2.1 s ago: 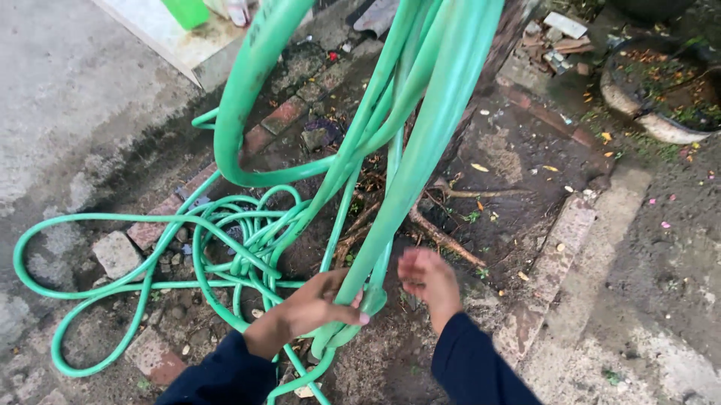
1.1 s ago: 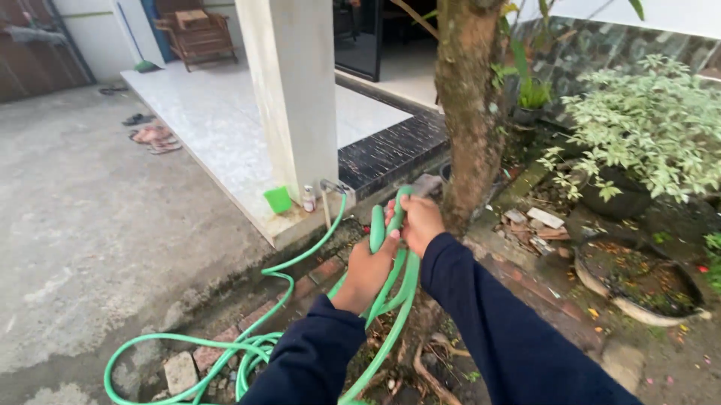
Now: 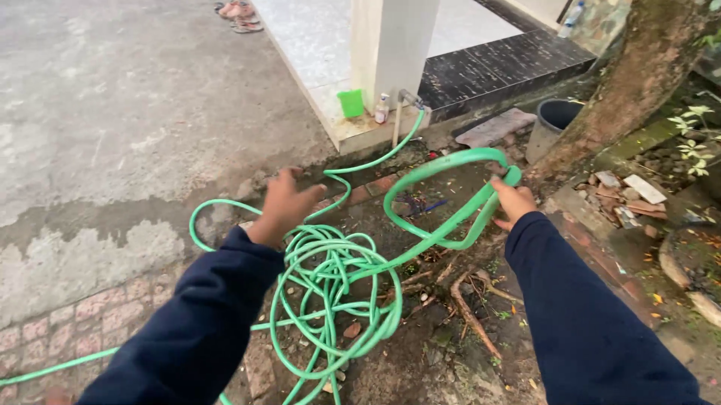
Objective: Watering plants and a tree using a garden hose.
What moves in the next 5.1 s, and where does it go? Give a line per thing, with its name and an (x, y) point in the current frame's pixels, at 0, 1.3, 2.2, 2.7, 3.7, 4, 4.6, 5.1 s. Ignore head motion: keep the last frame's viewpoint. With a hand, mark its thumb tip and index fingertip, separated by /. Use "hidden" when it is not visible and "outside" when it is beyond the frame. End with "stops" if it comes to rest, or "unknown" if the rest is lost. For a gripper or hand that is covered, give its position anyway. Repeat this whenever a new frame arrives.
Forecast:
long green garden hose: (355, 264) outside outside outside outside outside outside outside
left hand: (321, 190)/(296, 171) outside outside outside outside outside outside outside
right hand: (494, 180)/(497, 190) (35, 177)/(34, 166) outside outside outside outside outside outside

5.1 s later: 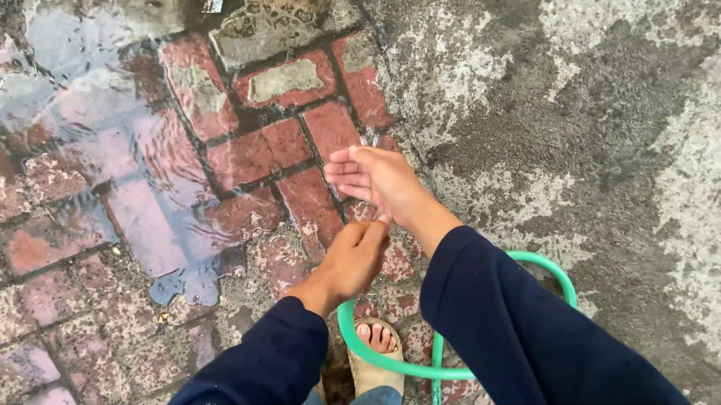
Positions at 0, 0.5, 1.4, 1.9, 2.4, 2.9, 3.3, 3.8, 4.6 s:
long green garden hose: (366, 351) (407, 313) (489, 327) (553, 292) outside outside outside outside outside
left hand: (386, 219)/(384, 252) (396, 191)/(381, 197) (374, 178)/(390, 177) (437, 147)/(452, 152) outside outside outside outside outside
right hand: (358, 148)/(338, 155) (400, 199)/(374, 189) (448, 172)/(444, 216) (552, 110)/(535, 165) outside outside outside outside outside

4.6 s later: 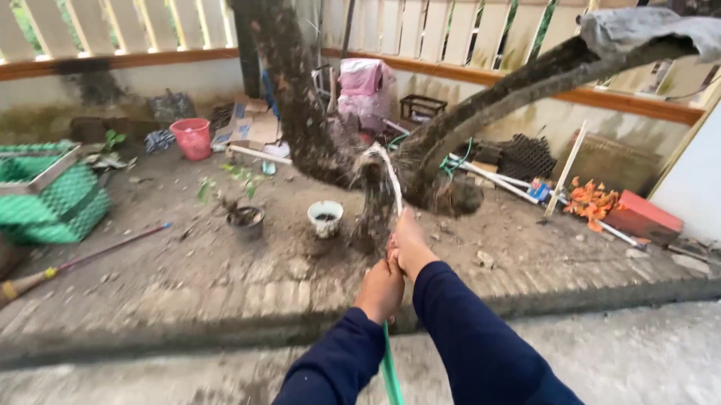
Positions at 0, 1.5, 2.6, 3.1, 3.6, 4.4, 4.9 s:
long green garden hose: (389, 360) (321, 260) (283, 305) (256, 230) (270, 255) (254, 266) (257, 259)
left hand: (394, 252)/(398, 275) (336, 190)/(339, 209) (301, 232)/(305, 252) (288, 168)/(287, 181) (300, 194)/(302, 216) (290, 225)/(285, 245) (291, 228)/(279, 244)
right hand: (410, 206)/(398, 227) (354, 159)/(338, 181) (325, 220)/(327, 224) (310, 162)/(313, 162) (319, 189)/(321, 191) (309, 212)/(314, 212) (308, 228)/(316, 225)

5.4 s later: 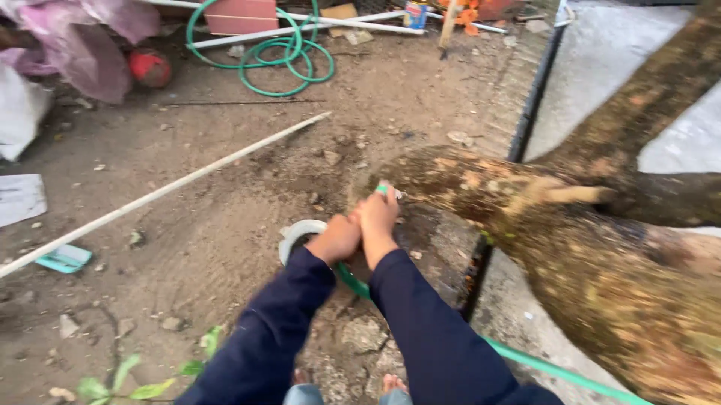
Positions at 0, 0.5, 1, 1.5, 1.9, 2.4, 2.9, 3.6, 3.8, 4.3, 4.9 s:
long green garden hose: (358, 286) (262, 248) (399, 394) outside outside (415, 404) outside outside outside stops
left hand: (355, 214)/(353, 233) (266, 177)/(263, 190) (426, 294)/(419, 317) (399, 292)/(402, 320) (392, 289)/(393, 309) (421, 268)/(414, 283) (459, 287)/(443, 302) (455, 287)/(438, 304) (453, 285)/(438, 301) (454, 286)/(441, 301) (450, 290)/(439, 308)
right hand: (372, 192)/(377, 185) (298, 132)/(291, 138) (440, 269)/(442, 259) (404, 266)/(404, 254) (401, 259)/(396, 254) (429, 237)/(425, 232) (460, 255)/(453, 242) (454, 252)/(449, 246) (456, 251)/(449, 244) (463, 254)/(457, 244) (458, 258)/(452, 254)

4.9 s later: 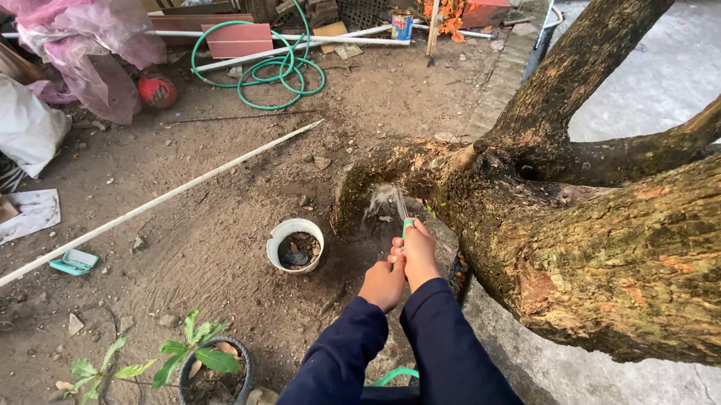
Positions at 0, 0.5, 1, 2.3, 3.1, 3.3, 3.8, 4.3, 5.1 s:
long green garden hose: (397, 372) (396, 374) (366, 356) (377, 386) (396, 379) (401, 378) (399, 380) (396, 390) (395, 396)
left hand: (401, 254)/(396, 275) (401, 252)/(393, 272) (406, 237)/(401, 257) (381, 260)/(377, 283) (415, 254)/(406, 270) (418, 251)/(422, 275) (415, 257)/(409, 256) (406, 269)/(405, 272) (408, 271)/(406, 275)
right hand: (408, 224)/(403, 221) (403, 223)/(397, 216) (411, 204)/(407, 197) (382, 225)/(376, 221) (419, 221)/(414, 214) (433, 221)/(431, 213) (426, 227)/(420, 225) (416, 240)/(410, 236) (415, 237)/(409, 235)

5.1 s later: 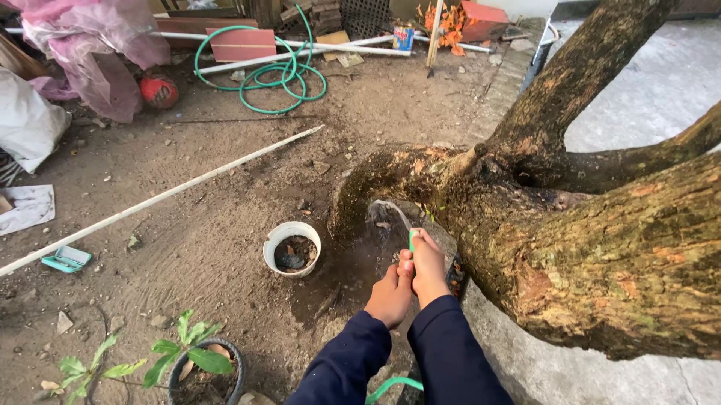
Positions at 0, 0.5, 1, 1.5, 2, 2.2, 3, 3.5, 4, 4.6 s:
long green garden hose: (392, 381) (360, 345) (346, 313) (321, 274) stops
left hand: (406, 264)/(404, 269) (391, 232)/(391, 235) (380, 219)/(383, 230) (354, 194)/(359, 210) (349, 196)/(353, 213) (349, 195)/(354, 212) (345, 191)/(352, 208) (344, 188)/(353, 203) (351, 188)/(357, 209) (353, 193)/(357, 216)
right hand: (414, 233)/(408, 231) (400, 201)/(396, 198) (395, 193)/(392, 188) (376, 179)/(371, 176) (368, 178)/(365, 177) (367, 179)/(366, 177) (363, 175)/(359, 174) (363, 173)/(358, 172) (373, 171)/(368, 171) (374, 173)/(371, 173)

